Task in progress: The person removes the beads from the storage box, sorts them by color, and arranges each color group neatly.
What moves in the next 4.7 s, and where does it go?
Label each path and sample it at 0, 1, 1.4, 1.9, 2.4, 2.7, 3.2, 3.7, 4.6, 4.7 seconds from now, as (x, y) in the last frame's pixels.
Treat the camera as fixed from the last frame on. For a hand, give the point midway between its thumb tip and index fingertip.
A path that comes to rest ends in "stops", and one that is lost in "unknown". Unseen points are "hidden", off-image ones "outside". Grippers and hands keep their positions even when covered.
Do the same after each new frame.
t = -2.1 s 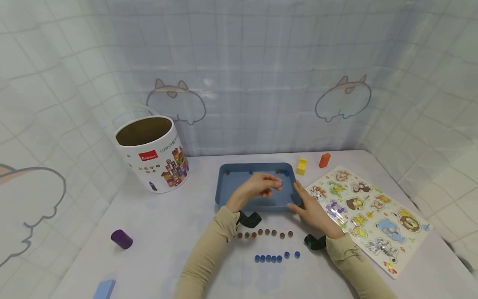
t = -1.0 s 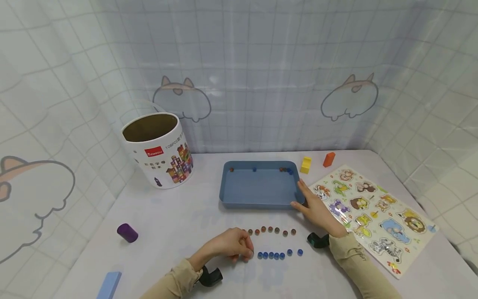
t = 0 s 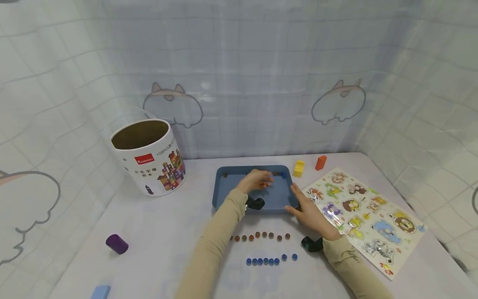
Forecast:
blue glass bead: (281, 174) (282, 179) (259, 194) (242, 257) (244, 260) stops
blue glass bead: (284, 176) (284, 176) (284, 176) (284, 176) (284, 176) (284, 176) (284, 176) (284, 184) (237, 247) (235, 254)
left hand: (265, 174) (277, 180) (254, 196) (237, 257) (240, 257) (253, 205) (273, 181) (279, 185) (232, 250) (230, 255)

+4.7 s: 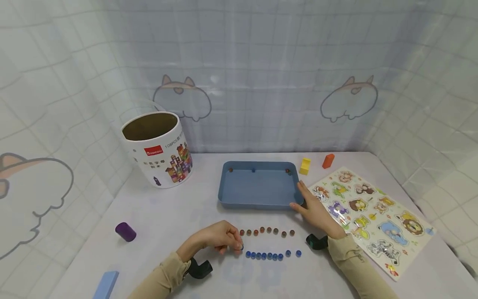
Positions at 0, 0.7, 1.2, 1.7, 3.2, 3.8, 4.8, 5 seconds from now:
red-brown glass bead: (290, 173) (290, 173) (290, 173) (290, 173) (292, 178) (266, 167) (226, 233) (225, 234)
left hand: (235, 249) (238, 249) (258, 185) (280, 172) (287, 177) (261, 167) (220, 234) (220, 226)

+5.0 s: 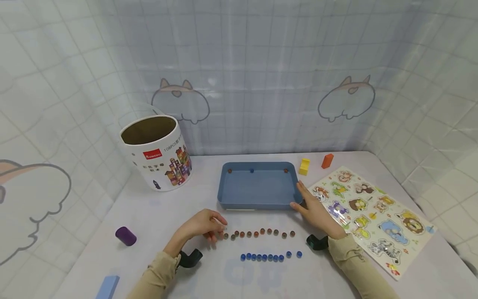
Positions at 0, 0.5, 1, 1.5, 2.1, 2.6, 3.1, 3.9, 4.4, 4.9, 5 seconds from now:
red-brown glass bead: (286, 170) (286, 170) (286, 170) (289, 174) (291, 179) (267, 173) (219, 233) stops
blue glass bead: (252, 170) (252, 170) (252, 170) (252, 170) (252, 170) (252, 170) (252, 170) (252, 170) (252, 170) (291, 173) (291, 173)
left hand: (220, 228) (253, 180) (275, 171) (284, 175) (286, 177) (262, 175) (214, 231) (256, 170) (274, 174) (286, 177) (286, 176)

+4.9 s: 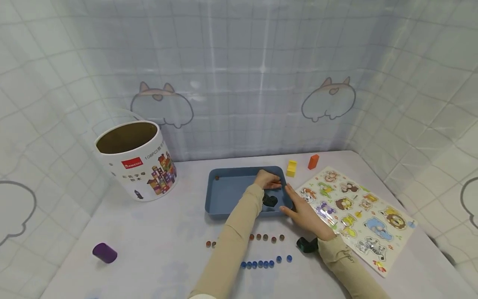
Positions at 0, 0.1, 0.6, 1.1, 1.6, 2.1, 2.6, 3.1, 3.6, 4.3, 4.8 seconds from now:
blue glass bead: (280, 180) (280, 180) (266, 171) (232, 210) (225, 262) (226, 266) stops
red-brown glass bead: (217, 178) (217, 178) (217, 178) (217, 178) (217, 178) (217, 178) (217, 178) (232, 177) (246, 176) (279, 184) (278, 183)
left hand: (274, 179) (274, 179) (259, 169) (225, 210) (219, 264) (221, 269) (217, 208) (223, 175) (238, 177) (270, 182) (273, 183)

